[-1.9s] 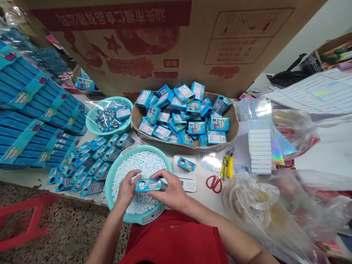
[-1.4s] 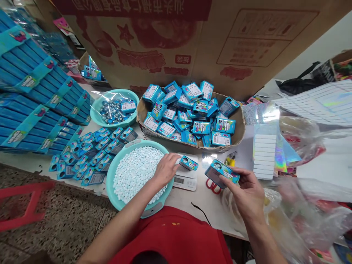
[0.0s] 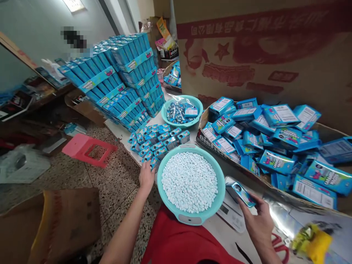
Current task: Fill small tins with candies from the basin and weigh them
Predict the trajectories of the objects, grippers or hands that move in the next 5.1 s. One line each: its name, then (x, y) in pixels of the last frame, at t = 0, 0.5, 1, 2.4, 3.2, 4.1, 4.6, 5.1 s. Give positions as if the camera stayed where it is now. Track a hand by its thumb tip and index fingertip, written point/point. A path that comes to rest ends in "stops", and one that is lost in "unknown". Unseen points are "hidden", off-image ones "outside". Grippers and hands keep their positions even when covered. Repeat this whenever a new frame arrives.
blue candy tin: (240, 194) (239, 193) (239, 193) (225, 184) (227, 190) (247, 197) stops
left hand: (153, 167)/(151, 160) (177, 179)/(180, 179) (156, 169)/(157, 167) (200, 159)/(212, 164) (206, 169)/(211, 173) (192, 172)/(191, 170) (193, 174)/(192, 172) (192, 175)/(192, 174)
right hand: (239, 198)/(249, 193) (260, 211)/(278, 207) (262, 208)/(272, 204) (226, 190)/(229, 182) (228, 196)/(232, 186) (274, 219)/(276, 215) unknown

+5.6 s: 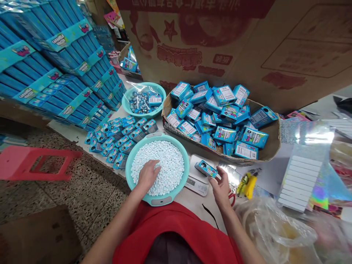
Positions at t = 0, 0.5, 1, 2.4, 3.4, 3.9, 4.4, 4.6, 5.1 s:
blue candy tin: (206, 169) (206, 170) (198, 172) (205, 168) (150, 122) (154, 118) (156, 125) (154, 128) (154, 128)
blue candy tin: (184, 109) (184, 109) (184, 109) (184, 109) (184, 109) (184, 109) (184, 107) (208, 131) (197, 161)
left hand: (159, 166)/(161, 164) (158, 168)/(160, 169) (189, 166)/(193, 164) (174, 162)/(177, 160) (152, 125)/(148, 117) (153, 121)/(152, 117) (154, 126)/(154, 119) (154, 134)/(155, 130) (169, 158)/(165, 156)
right hand: (210, 176)/(217, 167) (204, 172)/(209, 167) (195, 176)/(200, 169) (222, 184)/(224, 180) unknown

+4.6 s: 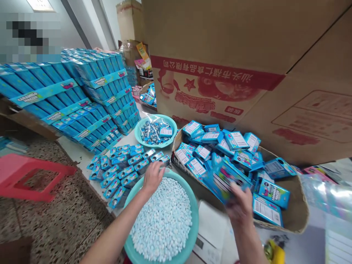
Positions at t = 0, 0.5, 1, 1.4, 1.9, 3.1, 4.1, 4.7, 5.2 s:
blue candy tin: (227, 182) (213, 218) (197, 226) (178, 219) (178, 221) (176, 213) (182, 217) (177, 217) (176, 213)
left hand: (164, 170)/(165, 165) (176, 201)/(171, 197) (169, 200)/(168, 200) (162, 193)/(163, 196) (164, 191)/(163, 194) (167, 191)/(169, 199) (171, 200)/(168, 199) (162, 192)/(161, 197) (164, 189)/(162, 196)
right hand: (229, 179)/(227, 170) (222, 204)/(202, 198) (203, 215)/(193, 210) (176, 229)/(180, 218) (176, 227)/(179, 217) (177, 221)/(180, 211) (185, 226)/(189, 215) (182, 226)/(182, 216) (176, 223)/(179, 214)

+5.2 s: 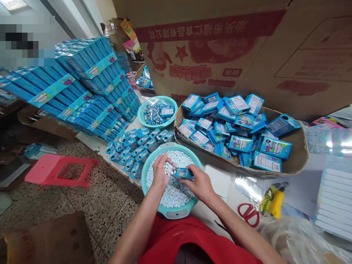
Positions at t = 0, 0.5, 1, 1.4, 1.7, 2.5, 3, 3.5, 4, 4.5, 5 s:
blue candy tin: (183, 174) (180, 173) (180, 174) (181, 175) (183, 176) (184, 176) (223, 174) (219, 177) stops
blue candy tin: (244, 121) (244, 121) (244, 121) (244, 121) (244, 121) (244, 121) (244, 121) (245, 120) (260, 128) (185, 177) (180, 177)
left hand: (168, 153)/(168, 160) (166, 152)/(169, 160) (166, 151)/(168, 158) (164, 152)/(169, 159) (168, 151)/(172, 159) (170, 149)/(171, 158) (178, 167)/(172, 161) (181, 170)/(179, 167) (167, 159)/(170, 160) (167, 154)/(168, 158) (167, 154)/(169, 162)
right hand: (183, 179)/(184, 172) (183, 178)/(183, 171) (184, 179)/(183, 172) (184, 179)/(183, 173) (185, 180)/(185, 175) (182, 180)/(186, 172) (222, 178)/(230, 175) (243, 133)/(245, 120) (256, 132)/(268, 125) (182, 180)/(185, 173) (177, 180)/(179, 173)

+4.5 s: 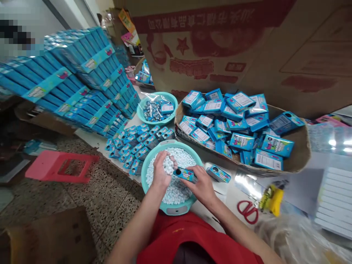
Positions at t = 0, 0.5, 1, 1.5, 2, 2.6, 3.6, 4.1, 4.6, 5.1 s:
blue candy tin: (184, 175) (180, 175) (178, 176) (179, 174) (198, 175) (192, 175) (178, 175) (178, 173) stops
left hand: (167, 152)/(167, 156) (166, 152)/(168, 159) (167, 151)/(170, 160) (167, 152)/(172, 158) (175, 158)/(174, 155) (173, 161)/(172, 164) (168, 154)/(167, 155) stops
right hand: (181, 178)/(185, 170) (176, 177)/(178, 170) (175, 178)/(177, 170) (175, 177)/(177, 168) (196, 178)/(200, 168) (190, 177)/(194, 170) (176, 177)/(178, 170) stops

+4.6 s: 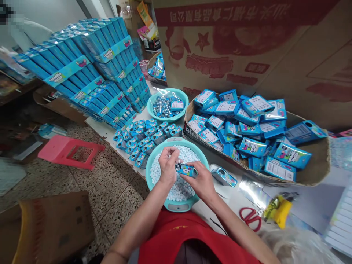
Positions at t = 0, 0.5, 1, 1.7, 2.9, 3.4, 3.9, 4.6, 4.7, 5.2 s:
blue candy tin: (224, 177) (224, 177) (224, 177) (224, 177) (230, 169) (199, 178) (184, 189) (173, 177) (176, 179) (244, 242)
blue candy tin: (185, 169) (185, 170) (185, 168) (249, 192) (249, 202) (236, 189) (222, 175) stops
left hand: (178, 150)/(176, 151) (178, 151)/(177, 152) (175, 149)/(174, 150) (179, 158)/(178, 156) (227, 172)/(227, 163) (202, 182)/(197, 165) (165, 182)/(176, 170) (167, 159)/(167, 160) (166, 160)/(167, 160) (169, 166)/(170, 165)
right hand: (182, 174)/(185, 167) (182, 173)/(185, 165) (183, 172)/(187, 163) (256, 193)/(264, 188) (250, 198)/(256, 197) unknown

